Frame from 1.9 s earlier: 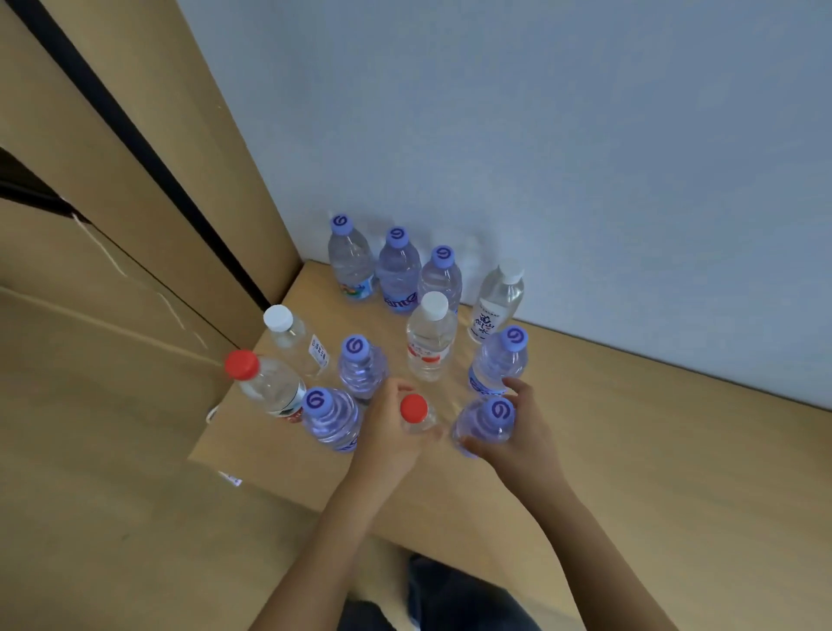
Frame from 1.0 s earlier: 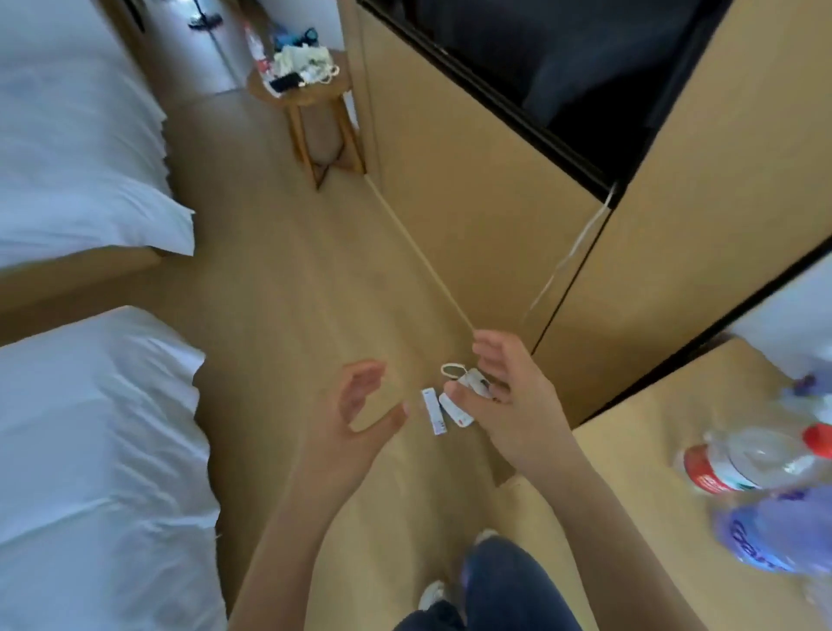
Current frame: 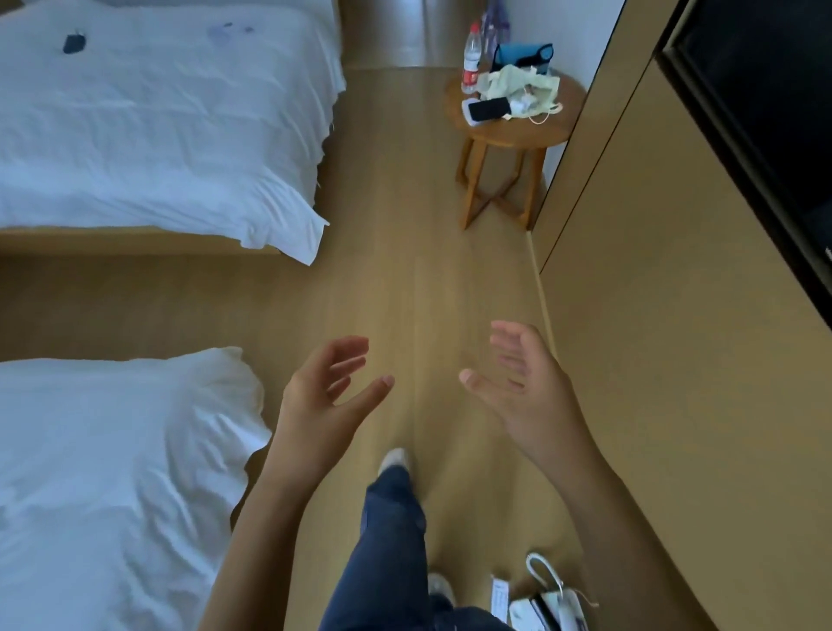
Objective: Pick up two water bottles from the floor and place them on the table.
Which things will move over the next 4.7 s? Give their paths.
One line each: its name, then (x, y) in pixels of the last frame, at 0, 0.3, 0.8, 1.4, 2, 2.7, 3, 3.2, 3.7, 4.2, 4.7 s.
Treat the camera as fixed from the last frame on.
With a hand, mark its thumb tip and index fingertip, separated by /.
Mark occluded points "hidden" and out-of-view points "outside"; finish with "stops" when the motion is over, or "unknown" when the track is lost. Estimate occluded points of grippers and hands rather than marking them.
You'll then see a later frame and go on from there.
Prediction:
left hand: (393, 378)/(374, 343) (386, 178)/(375, 156) (368, 44)/(359, 31) outside outside outside outside outside outside outside (487, 23)/(492, 22)
right hand: (458, 370)/(486, 321) (424, 178)/(447, 145) (398, 50)/(412, 31) outside outside outside outside outside outside outside (490, 28)/(502, 31)

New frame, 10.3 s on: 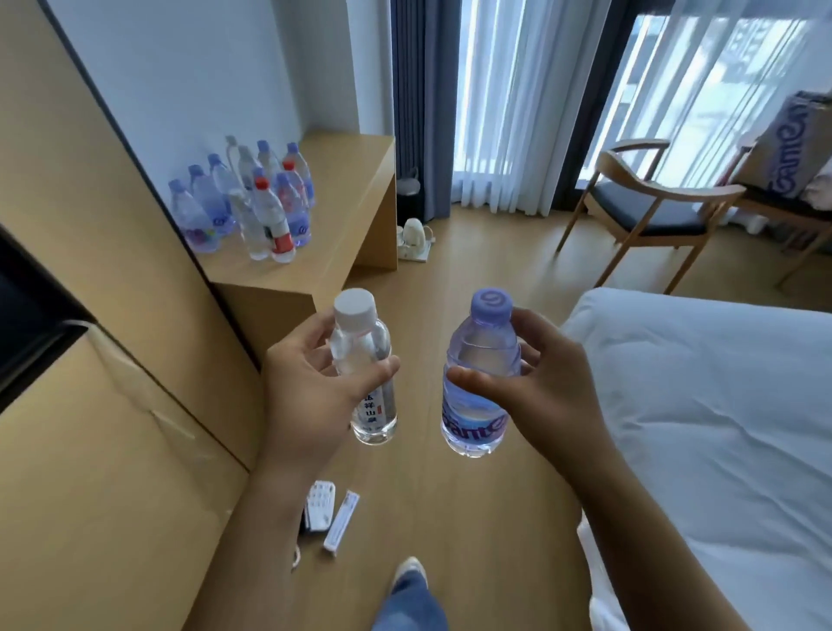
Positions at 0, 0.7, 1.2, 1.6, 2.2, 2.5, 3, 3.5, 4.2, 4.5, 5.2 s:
slim clear bottle with white cap: (364, 368) (366, 145) (338, 136) (314, 153) (312, 156) (318, 142) (335, 131) hidden hidden hidden hidden
purple-capped Ganten water bottle: (480, 375) (416, 157) (366, 133) (330, 142) (322, 159) (327, 139) (345, 123) hidden hidden hidden hidden
left hand: (398, 367)/(369, 318) (377, 158)/(359, 142) (345, 158)/(327, 145) (325, 176)/(308, 167) (318, 179)/(301, 175) (322, 168)/(303, 166) (342, 214)/(329, 220) (472, 412)/(491, 446) unknown
right hand: (448, 373)/(474, 315) (402, 157)/(407, 132) (357, 141)/(356, 122) (327, 157)/(324, 140) (326, 176)/(316, 164) (320, 156)/(303, 146) (333, 196)/(301, 184) (422, 383)/(373, 408) unknown

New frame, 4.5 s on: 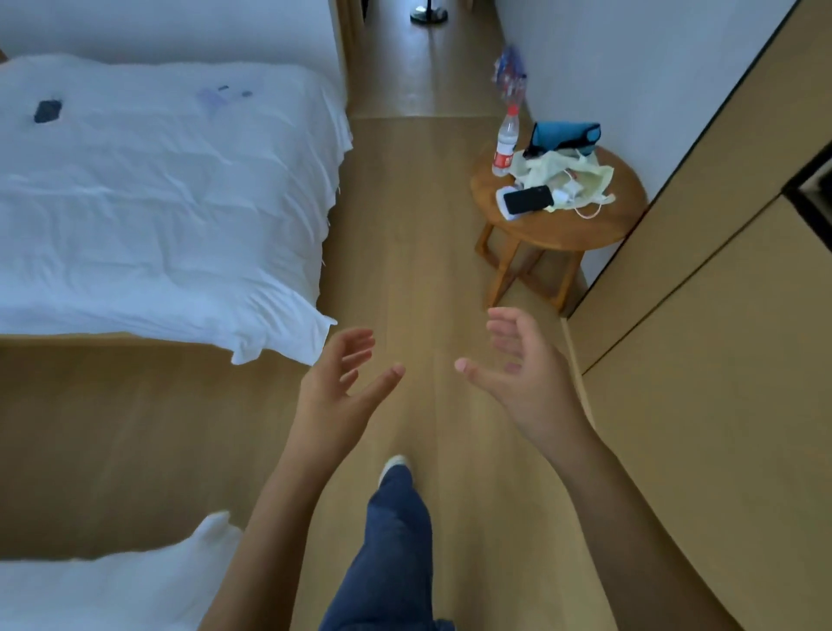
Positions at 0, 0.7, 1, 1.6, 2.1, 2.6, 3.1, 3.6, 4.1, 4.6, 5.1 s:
left hand: (400, 367)/(378, 333) (423, 59)/(410, 47) outside outside outside outside outside outside outside (492, 33)/(496, 35) (500, 58)/(505, 57)
right hand: (453, 360)/(483, 307) (445, 62)/(461, 44) (454, 6)/outside outside outside outside outside outside outside (494, 32)/(502, 33) (492, 64)/(501, 67)

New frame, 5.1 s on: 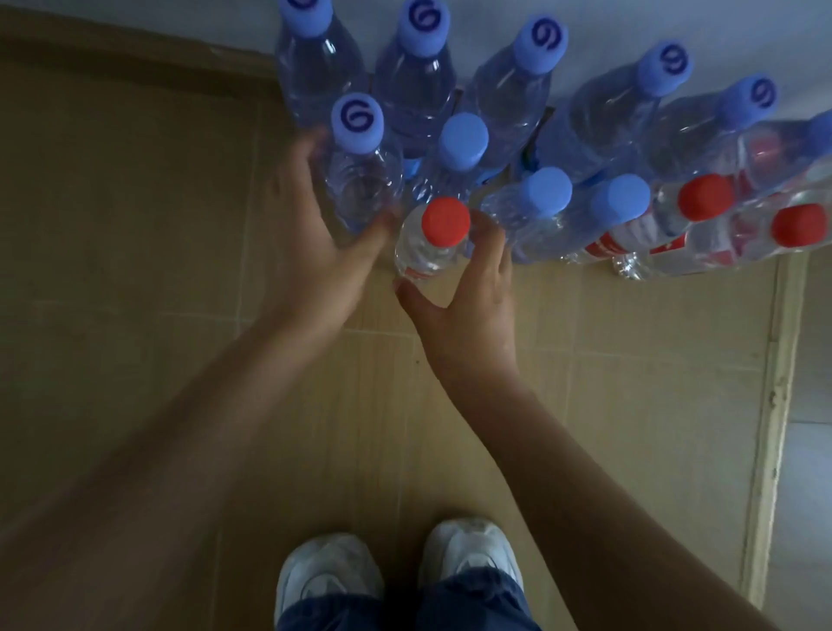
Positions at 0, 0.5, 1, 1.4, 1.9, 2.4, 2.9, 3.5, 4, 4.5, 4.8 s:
small clear bottle with red cap: (433, 239) (466, 268) hidden hidden hidden hidden hidden hidden hidden hidden hidden
left hand: (401, 203)/(328, 139) (410, 201)/(345, 133) unknown
right hand: (396, 285)/(461, 217) (414, 296)/(470, 249) unknown

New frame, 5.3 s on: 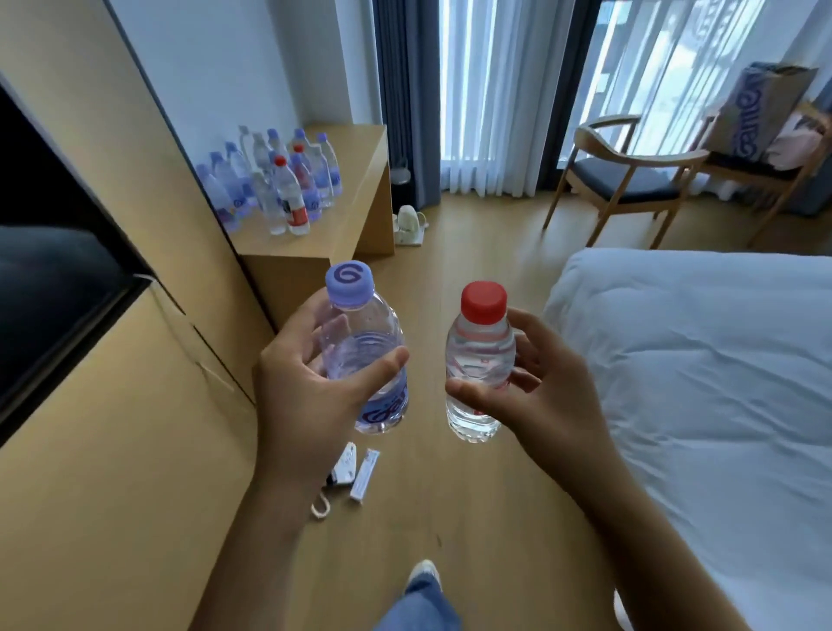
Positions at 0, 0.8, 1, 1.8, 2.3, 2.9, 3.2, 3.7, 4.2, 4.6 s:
purple-capped Ganten water bottle: (363, 349) (350, 177) (337, 178) (302, 212) (310, 223) (309, 224) (309, 224) hidden hidden hidden
small clear bottle with red cap: (478, 362) (408, 138) (388, 137) (320, 176) (319, 191) (320, 167) (320, 167) hidden hidden hidden
left hand: (404, 352)/(353, 287) (371, 154)/(344, 139) (355, 153)/(328, 142) (315, 191)/(293, 180) (320, 198)/(298, 191) (323, 174)/(297, 178) (339, 178)/(320, 181) (439, 294)/(441, 310) (485, 542)/outside unknown
right hand: (445, 387)/(475, 313) (399, 148)/(401, 123) (381, 146)/(381, 124) (319, 185)/(315, 169) (322, 197)/(315, 185) (316, 145)/(301, 128) (323, 155)/(298, 136) (417, 276)/(375, 265) (442, 538)/(380, 584) unknown

